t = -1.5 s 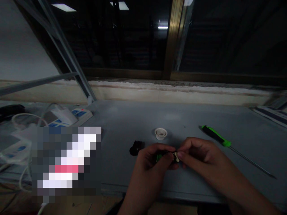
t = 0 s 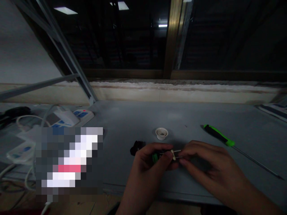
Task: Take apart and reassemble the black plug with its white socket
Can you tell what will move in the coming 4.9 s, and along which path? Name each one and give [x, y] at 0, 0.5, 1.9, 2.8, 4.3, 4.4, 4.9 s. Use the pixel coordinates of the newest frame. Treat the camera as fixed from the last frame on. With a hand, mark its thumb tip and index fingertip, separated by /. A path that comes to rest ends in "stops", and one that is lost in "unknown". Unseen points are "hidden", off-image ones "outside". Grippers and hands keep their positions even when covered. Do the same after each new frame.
black two-pin plug body with green insert: [164, 156] [165, 157] [110, 149] [135, 144] [148, 153] [150, 150] [143, 155]
black plug cover: [137, 148] [137, 148] [137, 148] [161, 125] [151, 147] [152, 146] [145, 151]
left hand: [174, 154]/[171, 150] [174, 154]/[170, 150] [121, 140]/[114, 138] [128, 142]/[135, 136] [142, 146]/[148, 141] [146, 148]/[149, 142] [156, 160]/[129, 130]
right hand: [181, 162]/[178, 163] [184, 162]/[181, 167] [158, 166]/[145, 157] [157, 133]/[153, 121] [155, 155]/[145, 147] [155, 155]/[145, 147] [156, 148]/[149, 149]

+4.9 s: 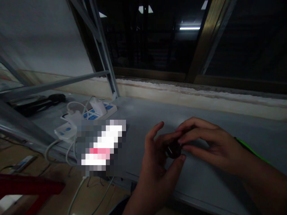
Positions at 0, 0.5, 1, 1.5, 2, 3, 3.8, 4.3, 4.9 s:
black two-pin plug body with green insert: [173, 150] [171, 144] [172, 144] [172, 138] [167, 135] [171, 139] [175, 141] [175, 142] [172, 141]
black plug cover: [174, 148] [172, 140] [172, 141] [173, 136] [168, 134] [172, 137] [175, 139] [174, 140] [172, 138]
white round socket: [183, 136] [183, 136] [183, 136] [183, 136] [183, 136] [184, 136] [182, 129] [180, 134] [180, 134]
left hand: [186, 158]/[162, 125] [178, 152]/[165, 135] [180, 151]/[172, 136] [171, 142]/[167, 130] [174, 142]/[162, 127] [176, 143]/[169, 129] [179, 142]/[173, 137] [180, 142]/[173, 137] [178, 143]/[169, 135]
right hand: [185, 147]/[180, 146] [185, 146]/[187, 148] [181, 147]/[180, 143] [176, 152]/[180, 149] [198, 125]/[196, 125] [185, 140]/[182, 139] [186, 133]/[187, 132] [187, 141]/[186, 141] [189, 142]/[188, 146]

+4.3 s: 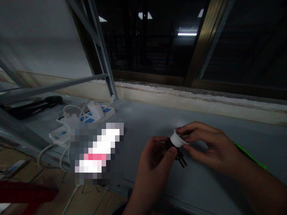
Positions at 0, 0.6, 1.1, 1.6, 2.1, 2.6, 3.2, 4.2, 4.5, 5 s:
black two-pin plug body with green insert: [173, 148] [170, 146] [170, 145] [171, 149] [171, 148] [167, 146] [167, 147] [169, 148] [176, 152] [177, 154]
black plug cover: [172, 146] [169, 143] [169, 143] [168, 146] [168, 145] [167, 145] [167, 145] [169, 146] [176, 151] [178, 153]
white round socket: [178, 139] [177, 140] [180, 144] [179, 145] [180, 144] [187, 139] [184, 135] [184, 135] [184, 135] hidden
left hand: [178, 147]/[171, 142] [176, 148]/[167, 140] [175, 152]/[168, 139] [175, 154]/[171, 140] [179, 155]/[170, 145] [172, 148]/[163, 137] [175, 150]/[167, 141] [177, 152]/[167, 140] [185, 159]/[174, 146] [189, 161]/[178, 146]
right hand: [185, 146]/[184, 147] [187, 148]/[186, 151] [189, 155]/[186, 157] [187, 159]/[183, 160] [185, 159]/[183, 157] [190, 144]/[188, 144] [185, 160]/[185, 163] unknown

